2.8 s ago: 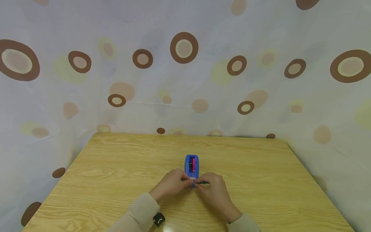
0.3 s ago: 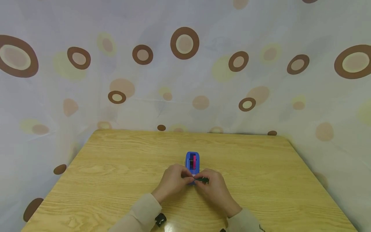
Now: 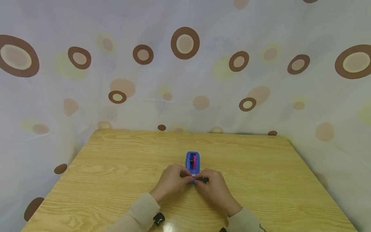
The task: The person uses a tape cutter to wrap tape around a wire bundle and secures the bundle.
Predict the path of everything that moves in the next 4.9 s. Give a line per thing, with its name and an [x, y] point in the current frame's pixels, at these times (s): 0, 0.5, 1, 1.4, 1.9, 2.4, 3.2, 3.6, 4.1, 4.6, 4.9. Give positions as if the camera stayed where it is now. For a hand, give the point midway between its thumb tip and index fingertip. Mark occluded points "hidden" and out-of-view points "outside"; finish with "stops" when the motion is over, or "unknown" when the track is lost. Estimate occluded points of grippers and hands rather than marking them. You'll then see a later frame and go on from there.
green wire bundle: [195, 179] [196, 180] [196, 180] [196, 181] [196, 180] [196, 180] [196, 177] [196, 172] [197, 169] stops
strip of translucent pink tape: [194, 177] [194, 178] [194, 178] [193, 178] [194, 178] [193, 177] [193, 175] [194, 170] [197, 168] stops
left hand: [197, 175] [194, 170] [195, 171] [195, 172] [195, 172] [196, 173] [194, 168] [196, 167] [199, 168] stops
right hand: [198, 178] [199, 178] [199, 179] [199, 179] [199, 179] [199, 178] [199, 175] [199, 173] [201, 169] stops

